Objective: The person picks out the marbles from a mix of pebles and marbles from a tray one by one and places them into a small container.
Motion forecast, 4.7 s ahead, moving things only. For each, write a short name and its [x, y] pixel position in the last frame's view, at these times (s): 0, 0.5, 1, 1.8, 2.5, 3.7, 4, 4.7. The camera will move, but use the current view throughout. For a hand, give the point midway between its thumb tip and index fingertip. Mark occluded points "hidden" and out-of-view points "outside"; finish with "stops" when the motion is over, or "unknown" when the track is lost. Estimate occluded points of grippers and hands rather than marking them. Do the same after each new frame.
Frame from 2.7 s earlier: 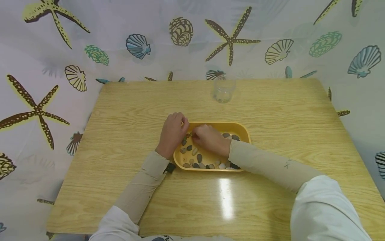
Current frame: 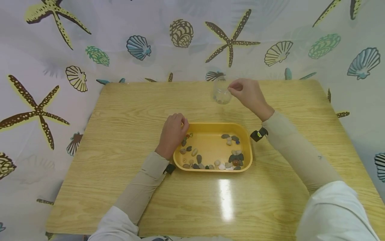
right hand: [228, 91] [230, 87] [230, 87] [230, 88] [230, 88] [213, 105] [208, 112] [199, 129]

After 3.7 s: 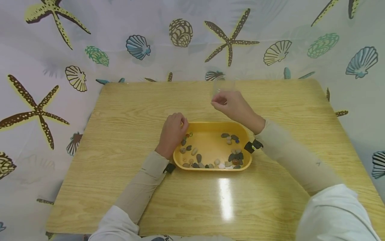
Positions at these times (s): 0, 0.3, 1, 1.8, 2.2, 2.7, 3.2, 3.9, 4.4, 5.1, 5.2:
yellowish glass marble: [191, 135] [191, 135] [191, 135] [191, 135] hidden hidden hidden hidden [191, 135] [198, 127] [200, 125]
right hand: [212, 105] [208, 111] [198, 128] [195, 136] [194, 135] [193, 136] [193, 137] [193, 137] [192, 136] [199, 127] [200, 125]

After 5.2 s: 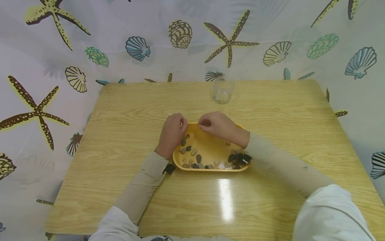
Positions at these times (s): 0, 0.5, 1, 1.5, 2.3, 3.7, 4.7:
yellowish glass marble: [200, 126] [211, 107] [226, 89] [228, 85] [228, 87] hidden hidden
right hand: [200, 126] [211, 108] [224, 91] [228, 87] [228, 88] [217, 99] [197, 126]

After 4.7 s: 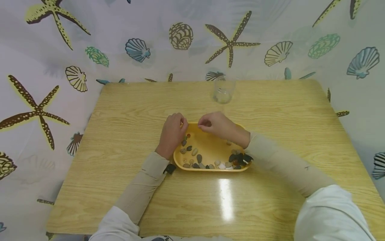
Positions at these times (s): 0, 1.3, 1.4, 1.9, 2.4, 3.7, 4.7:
right hand: [199, 127] [190, 137] [190, 137] [191, 135] [191, 136] [190, 137] [194, 133]

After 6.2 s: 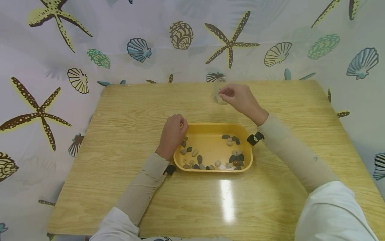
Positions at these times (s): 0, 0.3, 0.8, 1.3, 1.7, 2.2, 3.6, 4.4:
orange glass marble: [220, 94] [225, 89] [228, 85] [227, 89] hidden hidden [220, 100] [220, 100]
right hand: [219, 97] [224, 91] [227, 88] [227, 91] [226, 91] [226, 90] [203, 120] [197, 131]

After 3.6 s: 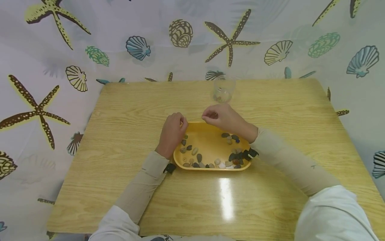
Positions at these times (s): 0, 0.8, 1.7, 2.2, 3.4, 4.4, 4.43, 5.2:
greenish glass marble: [185, 137] [185, 137] [185, 137] [185, 137] hidden [190, 136] [191, 135] [200, 124]
right hand: [203, 118] [197, 130] [191, 138] [188, 135] [188, 139] [191, 137] [191, 137] [201, 125]

